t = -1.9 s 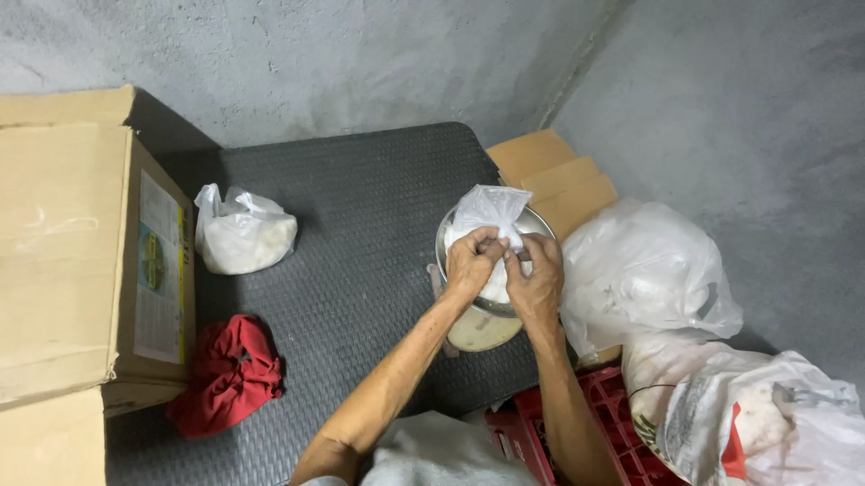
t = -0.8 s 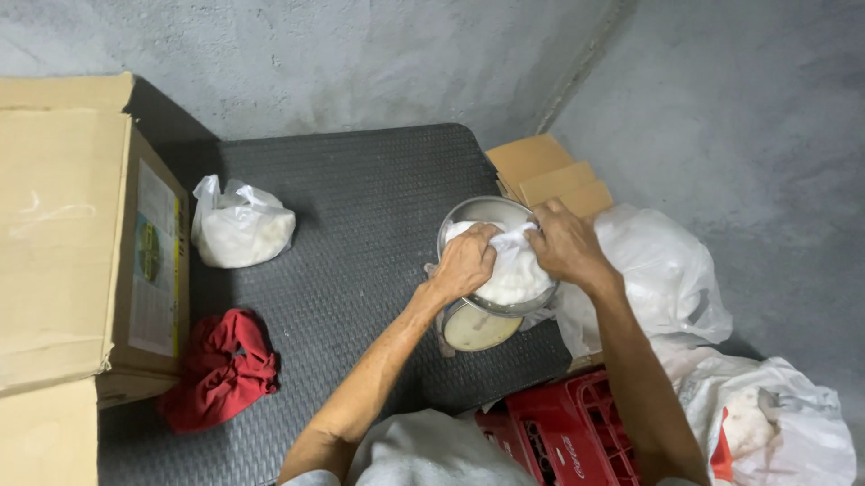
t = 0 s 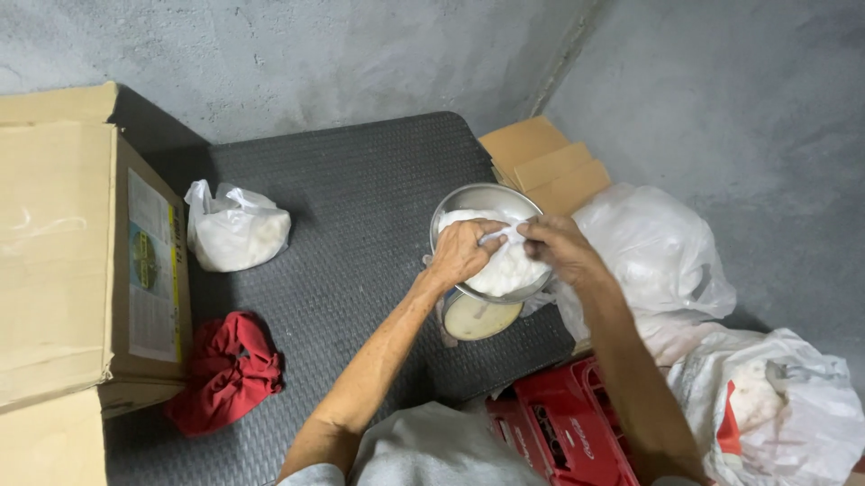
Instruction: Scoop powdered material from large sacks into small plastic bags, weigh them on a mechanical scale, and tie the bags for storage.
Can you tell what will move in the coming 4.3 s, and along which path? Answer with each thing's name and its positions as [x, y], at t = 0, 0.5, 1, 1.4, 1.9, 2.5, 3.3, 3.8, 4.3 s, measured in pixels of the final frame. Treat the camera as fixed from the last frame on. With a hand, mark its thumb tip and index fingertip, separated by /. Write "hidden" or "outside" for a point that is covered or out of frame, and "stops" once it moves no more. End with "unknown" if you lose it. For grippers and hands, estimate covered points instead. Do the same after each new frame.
small knotted bag of white powder: [503, 259] [500, 260] [503, 258] [499, 262] [501, 263] [503, 260] [492, 240] [316, 285] [307, 216]
left hand: [503, 240]/[503, 228] [508, 242]/[505, 225] [514, 258]/[512, 230] [477, 246]/[504, 235] [514, 261]/[506, 237] [488, 250]/[505, 237] [512, 210]/[512, 190] [318, 265]/[316, 242] [295, 239]/[289, 228]
right hand: [521, 227]/[523, 232] [518, 230]/[517, 231] [530, 228]/[530, 225] [526, 232]/[524, 236] [524, 247]/[525, 219] [528, 232]/[532, 213] [511, 217]/[519, 203] [331, 268]/[325, 263] [304, 253]/[308, 248]

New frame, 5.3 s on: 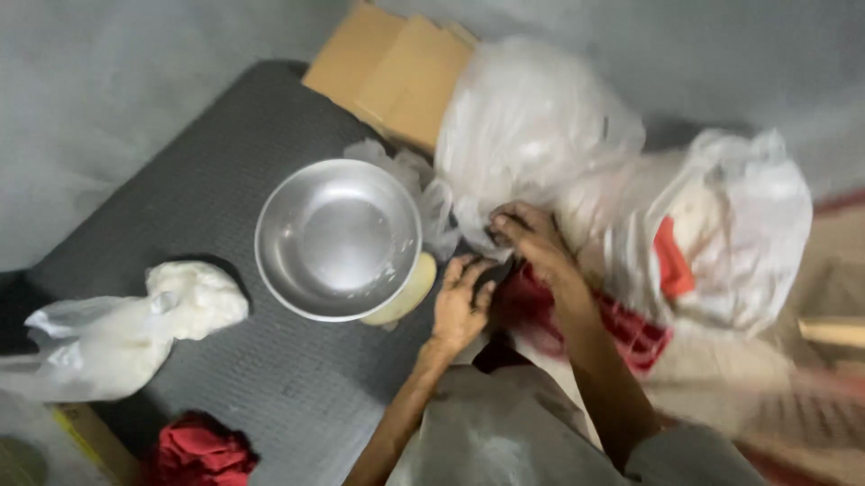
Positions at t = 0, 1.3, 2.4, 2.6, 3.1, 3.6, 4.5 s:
small thin translucent plastic bag: hidden hidden [501, 193] [495, 220] [454, 209] [473, 234] [491, 219]
large translucent bag of plastic bags: [530, 132] [505, 142] [536, 128] [528, 128] [539, 124] [538, 134] [525, 131]
left hand: [492, 286]/[493, 268] [511, 206]/[489, 167] [467, 194]/[460, 174] [474, 214]/[477, 190] [429, 224]/[441, 207] [449, 246]/[443, 224] [445, 265]/[432, 245]
right hand: [495, 223]/[490, 222] [504, 235]/[509, 203] [555, 160]/[549, 158] [509, 187]/[508, 181] [544, 181]/[533, 176] [529, 188]/[547, 168] [541, 196]/[526, 192]

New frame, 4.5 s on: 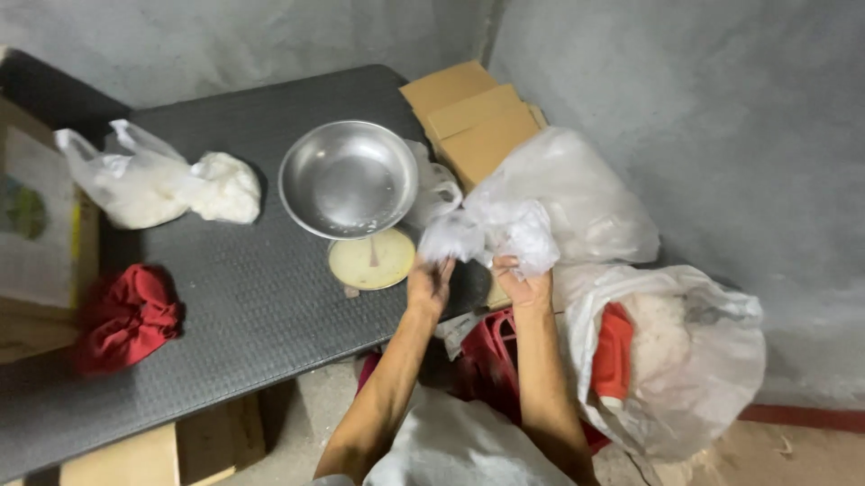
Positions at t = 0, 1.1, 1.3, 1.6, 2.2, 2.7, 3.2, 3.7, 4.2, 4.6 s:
small thin translucent plastic bag: [489, 236] [440, 256] [443, 276] [446, 288] [461, 290] [459, 321] [483, 336] [506, 356] [518, 347] [518, 349]
left hand: [435, 264]/[432, 245] [402, 235]/[406, 228] [420, 250]/[429, 244] [449, 271]/[455, 267] [440, 273]/[458, 271] [399, 314]/[388, 299] [446, 318]/[452, 314] [480, 331]/[492, 317] [511, 357]/[503, 318] [453, 345]/[461, 341]
right hand: [537, 227]/[525, 218] [499, 275]/[499, 268] [479, 290]/[487, 277] [467, 288]/[472, 280] [529, 317]/[539, 310] [526, 321]/[522, 314] [517, 350]/[524, 342] [540, 371]/[544, 359] [521, 351]/[525, 331] [584, 330]/[563, 319]

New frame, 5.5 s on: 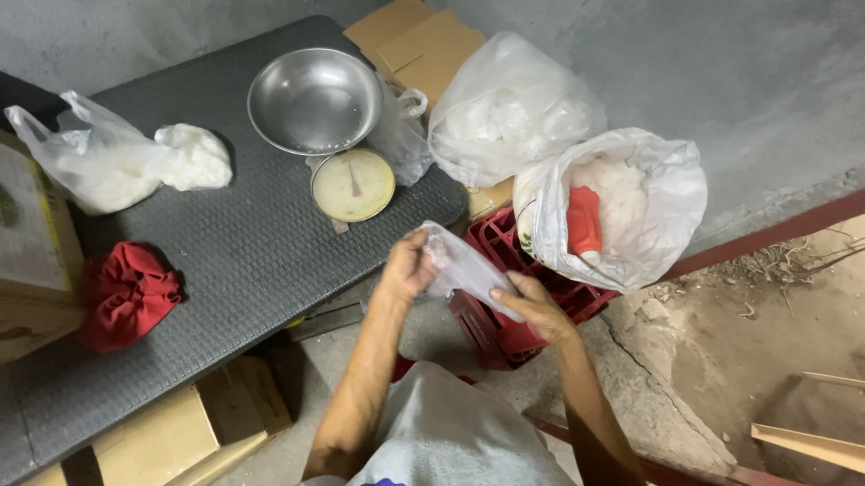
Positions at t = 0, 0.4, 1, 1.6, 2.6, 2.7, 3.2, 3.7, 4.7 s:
small thin translucent plastic bag: [469, 270] [487, 275] [462, 268] [451, 258] [454, 222] [449, 212] [459, 177] [452, 140] [496, 161]
red plastic scoop: [584, 221] [584, 221] [584, 221] [584, 221] [584, 221] [584, 221] [584, 221] [584, 221] [613, 232]
white woven sack of powder: [614, 209] [614, 209] [614, 209] [614, 209] [614, 209] [614, 209] [614, 209] [614, 209] [594, 220]
left hand: [429, 233]/[442, 230] [455, 287]/[452, 275] [421, 252]/[423, 242] [398, 237]/[407, 227] [399, 220]/[411, 215] [391, 204]/[405, 198] [420, 189]/[432, 174] [423, 157]/[430, 134] [521, 199]/[520, 179]
right hand: [492, 295]/[490, 290] [532, 251]/[512, 246] [512, 258]/[488, 256] [500, 275]/[499, 261] [508, 224]/[498, 206] [510, 207]/[510, 193] [487, 195]/[497, 188] [577, 199]/[578, 192] [626, 242]/[630, 256]

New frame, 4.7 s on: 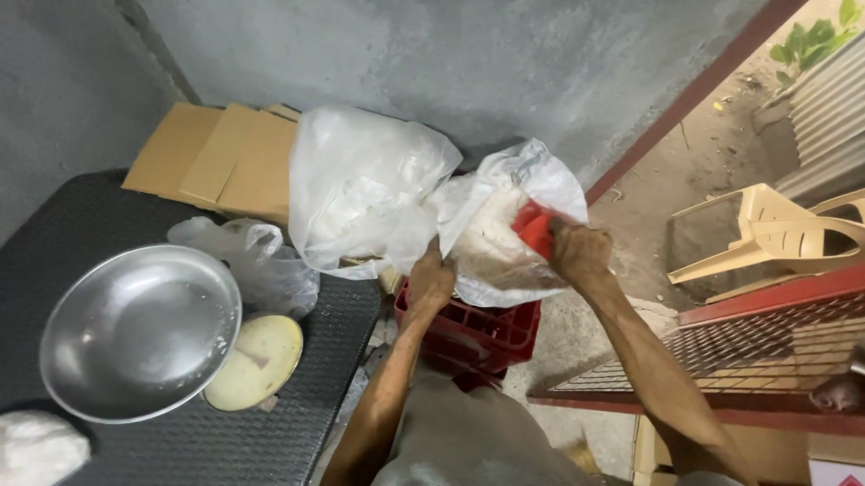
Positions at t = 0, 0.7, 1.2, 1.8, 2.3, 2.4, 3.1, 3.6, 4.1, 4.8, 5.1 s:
small thin translucent plastic bag: [403, 240] [410, 235] [405, 222] hidden hidden hidden hidden hidden [392, 221] [479, 146] [516, 154]
red plastic scoop: [537, 229] [524, 218] [522, 218] [500, 238] [482, 252] [482, 248] [499, 231] [473, 204] [506, 204] [557, 194] [535, 196]
left hand: [450, 261]/[433, 238] [457, 256]/[447, 222] [454, 203]/[453, 185] [464, 201]/[462, 184] [470, 202]/[469, 185] [474, 204]/[473, 185] [434, 196]/[441, 161] [443, 200]/[452, 167] [395, 161]/[383, 162] [482, 83]/[467, 97] [502, 132]/[494, 139]
right hand: [552, 231]/[562, 239] [535, 220]/[536, 217] [534, 228]/[530, 225] [515, 240]/[512, 237] [502, 258]/[488, 247] [495, 251]/[485, 229] [513, 234]/[521, 224] [484, 205]/[492, 201] [521, 213]/[528, 201] [581, 207]/[585, 207] [545, 204]/[553, 207]

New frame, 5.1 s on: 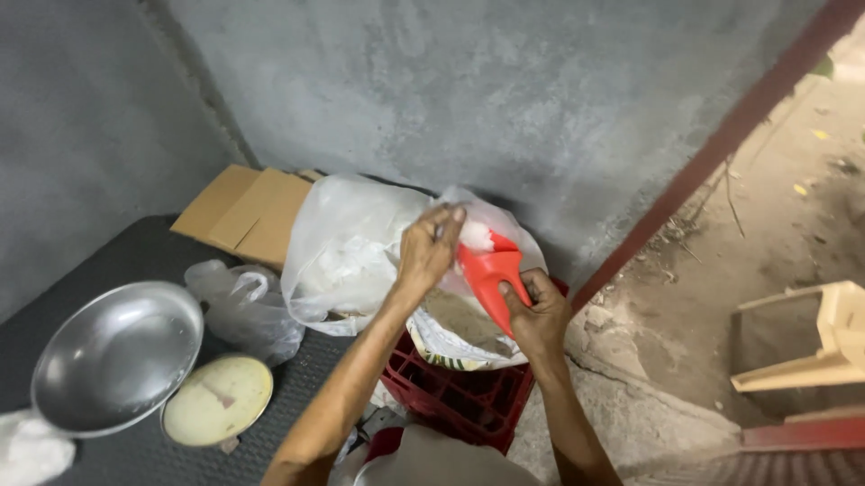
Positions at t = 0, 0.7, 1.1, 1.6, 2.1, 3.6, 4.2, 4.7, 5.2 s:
small thin translucent plastic bag: [476, 232] [270, 287] [143, 338] [127, 341] [148, 341] [144, 334] [174, 327] [133, 328] [86, 340]
red plastic scoop: [493, 274] [326, 293] [166, 330] [101, 323] [110, 300] [120, 313] [142, 309] [129, 303] [233, 271]
left hand: [459, 211]/[460, 215] [212, 277]/[236, 273] [68, 328]/[110, 342] [69, 351]/[77, 333] [91, 347]/[94, 332] [87, 347]/[92, 342] [141, 362]/[153, 338] [54, 353]/[71, 332] [102, 317]/[42, 289]
right hand: [503, 283]/[510, 287] [344, 294]/[354, 286] [189, 325]/[193, 302] [104, 306]/[97, 310] [117, 293]/[116, 302] [148, 285]/[121, 297] [175, 292]/[156, 294] [164, 292]/[147, 282] [280, 276]/[285, 263]

